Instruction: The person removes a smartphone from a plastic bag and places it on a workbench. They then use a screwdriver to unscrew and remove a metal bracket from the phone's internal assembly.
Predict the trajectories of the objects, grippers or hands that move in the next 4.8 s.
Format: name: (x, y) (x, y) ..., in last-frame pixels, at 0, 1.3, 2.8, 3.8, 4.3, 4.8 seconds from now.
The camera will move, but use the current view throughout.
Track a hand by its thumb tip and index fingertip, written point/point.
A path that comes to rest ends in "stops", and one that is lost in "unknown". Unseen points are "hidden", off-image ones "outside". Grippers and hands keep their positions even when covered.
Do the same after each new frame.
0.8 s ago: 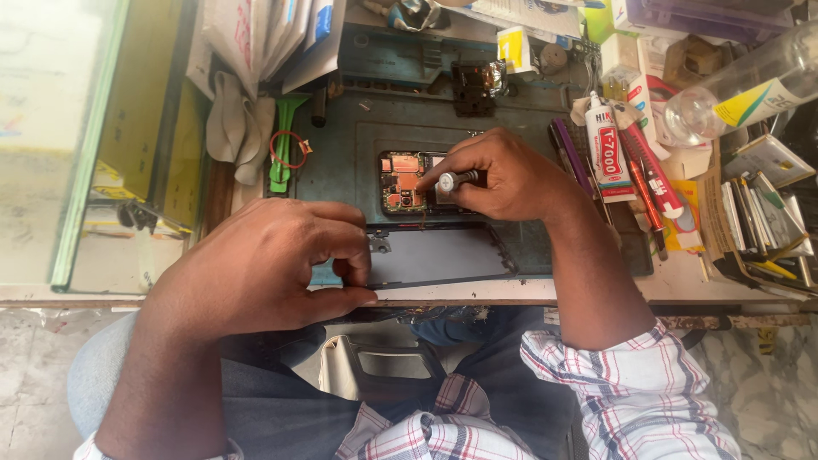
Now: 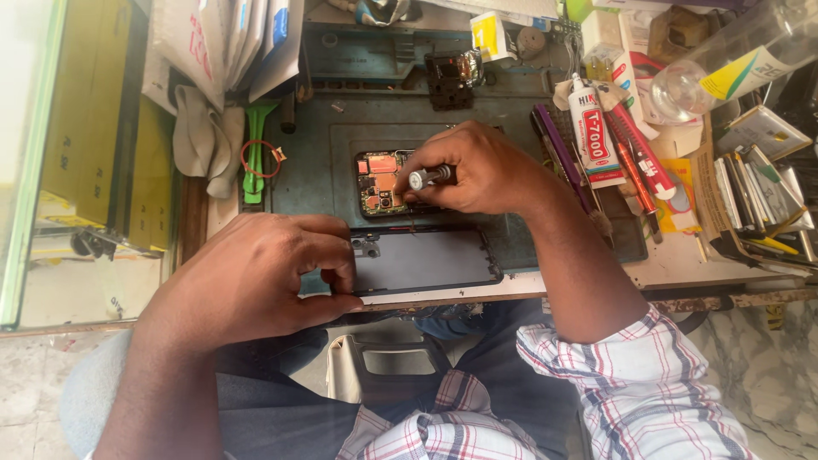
precision screwdriver with silver cap: (429, 178) (418, 170) (452, 163) (452, 163) (455, 153) (445, 158)
left hand: (348, 310)/(337, 291) (388, 228)/(378, 203) (381, 181)/(381, 174) (378, 185)/(375, 176) (399, 187)/(418, 179) (378, 195)/(390, 186)
right hand: (417, 195)/(399, 184) (413, 181)/(401, 165) (435, 179)/(422, 169) (438, 180)/(417, 163) (444, 165)/(429, 150) (433, 170)/(424, 153)

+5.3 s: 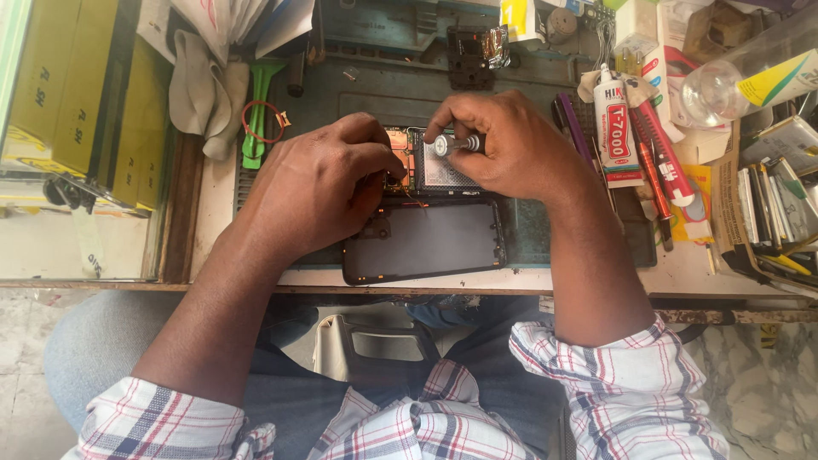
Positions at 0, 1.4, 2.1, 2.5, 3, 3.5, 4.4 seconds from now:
precision screwdriver with silver cap: (454, 144) (453, 144) (459, 141) (467, 132) (468, 135) (464, 152) (447, 117)
left hand: (375, 177)/(391, 169) (372, 182)/(388, 174) (370, 155)/(368, 139) (378, 156)/(372, 129) (386, 174)/(375, 115) (383, 184)/(377, 117) (389, 181)/(394, 136)
right hand: (447, 155)/(435, 134) (445, 152)/(435, 140) (448, 151)/(441, 143) (452, 146)/(448, 149) (458, 153)/(448, 149) (450, 159)/(437, 140) (425, 125)/(443, 130)

